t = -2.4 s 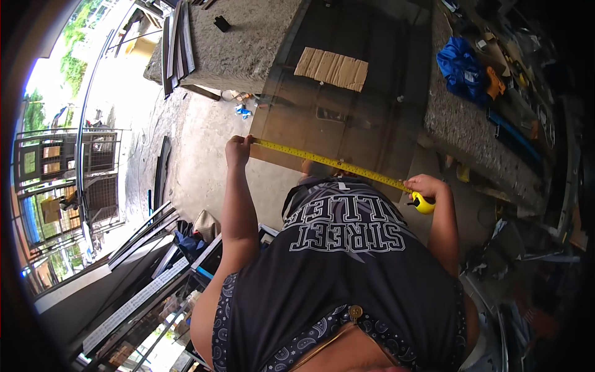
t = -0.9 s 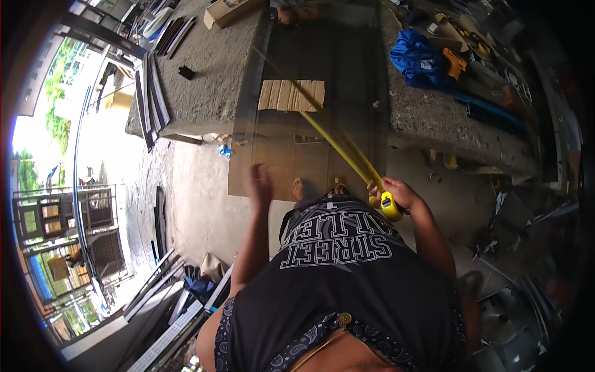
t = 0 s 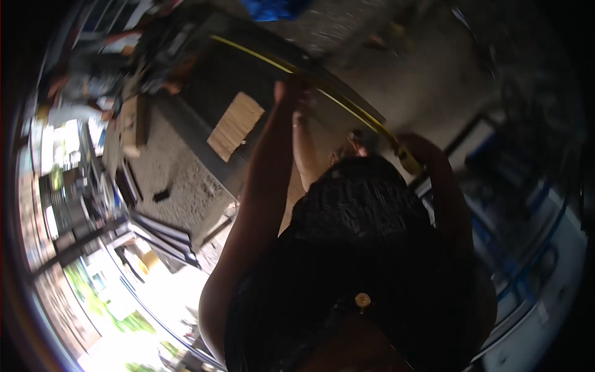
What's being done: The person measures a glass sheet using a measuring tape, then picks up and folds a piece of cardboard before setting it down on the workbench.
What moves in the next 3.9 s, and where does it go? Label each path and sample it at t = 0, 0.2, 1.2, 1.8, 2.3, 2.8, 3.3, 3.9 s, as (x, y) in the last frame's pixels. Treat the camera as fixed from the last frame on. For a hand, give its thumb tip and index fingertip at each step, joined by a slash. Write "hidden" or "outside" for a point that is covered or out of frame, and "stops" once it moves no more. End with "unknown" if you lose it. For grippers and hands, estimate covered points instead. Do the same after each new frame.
yellow tape measure: (408, 160) (403, 162) (397, 153) (396, 153) (401, 154) (403, 149) (398, 151) (397, 151)
left hand: (302, 75)/(307, 81) (306, 77)/(311, 81) (321, 86)/(316, 93) (327, 91)/(320, 96) (334, 91)/(327, 96) (337, 91)/(331, 91) (336, 94)/(332, 95) (334, 91)/(326, 97)
right hand: (397, 138)/(393, 148) (394, 139)/(388, 148) (384, 133)/(377, 143) (383, 133)/(375, 143) (388, 133)/(383, 142) (389, 127)/(384, 136) (386, 130)/(381, 141) (386, 132)/(380, 144)

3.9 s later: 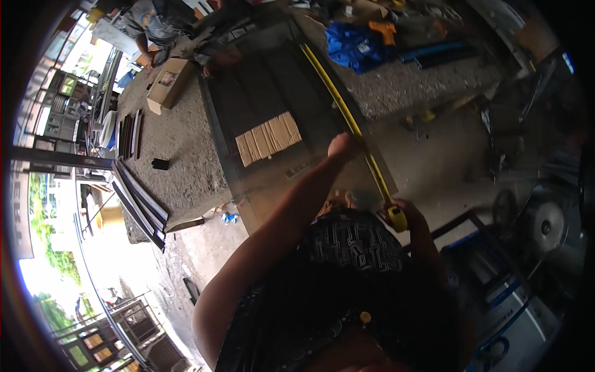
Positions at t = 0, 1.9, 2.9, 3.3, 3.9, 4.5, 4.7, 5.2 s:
yellow tape measure: (397, 218) (398, 216) (384, 108) (334, 101) (311, 115) (318, 104) (331, 105) (387, 209)
right hand: (393, 198)/(384, 207) (395, 195)/(388, 202) (362, 94)/(368, 106) (318, 84)/(319, 94) (305, 94)/(307, 102) (314, 82)/(312, 93) (319, 83)/(317, 95) (381, 183)/(374, 194)

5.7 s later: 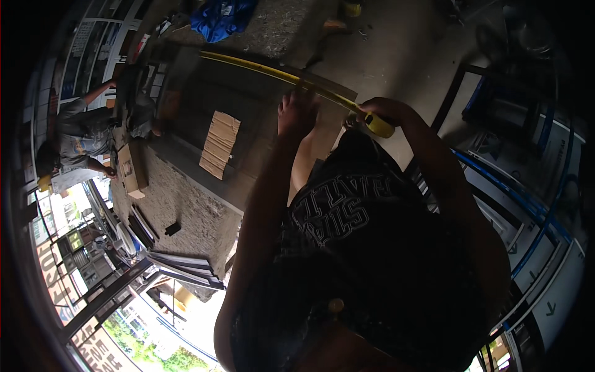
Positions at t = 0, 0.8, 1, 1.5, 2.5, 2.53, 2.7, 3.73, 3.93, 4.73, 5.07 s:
yellow tape measure: (377, 126) (378, 116) (378, 116) (381, 109) (379, 113) (377, 114) (375, 115) (374, 111) (374, 110) (389, 117) (386, 117)
left hand: (315, 107)/(310, 95) (308, 102)/(302, 84) (309, 101)/(305, 82) (314, 98)/(306, 82) (307, 98)/(303, 79) (305, 98)/(300, 80) (301, 98)/(297, 80) (298, 96)/(293, 78) (300, 98)/(293, 80) (201, 71)/(198, 72) (202, 67)/(195, 64)

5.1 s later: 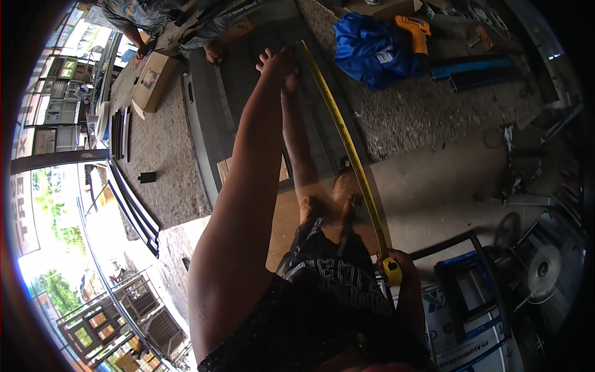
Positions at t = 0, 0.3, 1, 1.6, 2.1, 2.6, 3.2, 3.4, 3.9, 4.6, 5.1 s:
yellow tape measure: (391, 271) (389, 266) (414, 270) (368, 172) (367, 162) (357, 150) (347, 156) (346, 158) (337, 147) (338, 159) (338, 158)
left hand: (293, 60)/(289, 49) (281, 59)/(276, 45) (297, 53)/(286, 40) (297, 56)/(287, 42) (298, 54)/(288, 41) (296, 55)/(286, 41) (293, 57)/(282, 45) stops
right hand: (389, 252)/(382, 258) (386, 249)/(379, 255) (411, 244)/(402, 257) (365, 143)/(352, 153) (362, 136)/(349, 145) (353, 124)/(341, 134) (347, 129)/(337, 139) (346, 131)/(336, 139) (338, 123)/(330, 132) (335, 131)/(330, 140) (337, 131)/(330, 140)

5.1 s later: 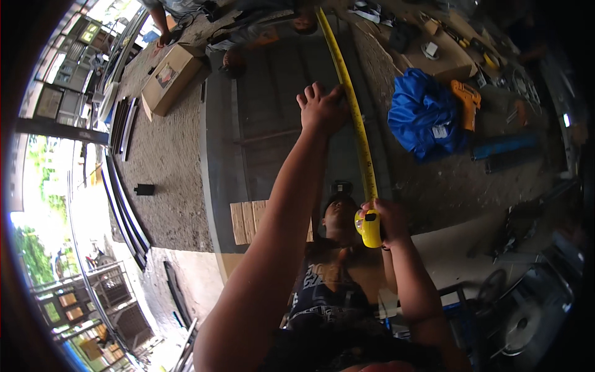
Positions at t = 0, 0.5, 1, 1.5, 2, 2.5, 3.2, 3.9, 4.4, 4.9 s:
yellow tape measure: (371, 229) (372, 226) (369, 226) (375, 226) (372, 226) (372, 225) (379, 224) (399, 324) (379, 319) (276, 319)
left hand: (348, 104)/(341, 87) (347, 103)/(340, 86) (347, 102)/(338, 87) (348, 103)/(343, 88) (347, 105)/(342, 87) (345, 104)/(341, 87) (349, 103)/(341, 84) (351, 232)/(362, 232) (346, 284)/(356, 273) (267, 313)/(295, 313)
right hand: (377, 201)/(368, 208) (376, 198)/(368, 207) (376, 198)/(365, 204) (379, 197)/(368, 205) (376, 198)/(367, 206) (377, 197)/(365, 204) (379, 196)/(367, 202) (390, 293)/(385, 299) (382, 297)/(390, 280) (269, 294)/(288, 271)

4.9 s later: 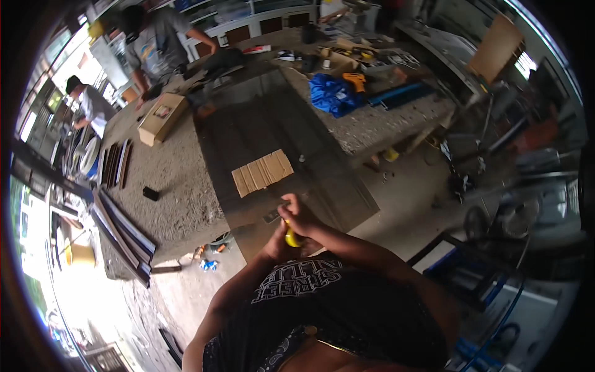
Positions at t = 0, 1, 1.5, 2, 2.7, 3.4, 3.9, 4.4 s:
yellow tape measure: (293, 237) (181, 199) (181, 198) (179, 205) (179, 205) (179, 205) (179, 205) hidden
flat piece of corrugated cardboard: (262, 173) (262, 173) (262, 173) (262, 173) (262, 173) (254, 178) (399, 151) (483, 140)
left hand: (284, 220)/(306, 223) (193, 203)/(181, 194) (192, 203)/(178, 195) (236, 221)/(237, 217) (306, 173)/(281, 168) (257, 186)/(234, 194) (379, 121)/(382, 117) (470, 137)/(467, 137)
right hand: (281, 207)/(289, 197) (325, 211)/(343, 186) unknown

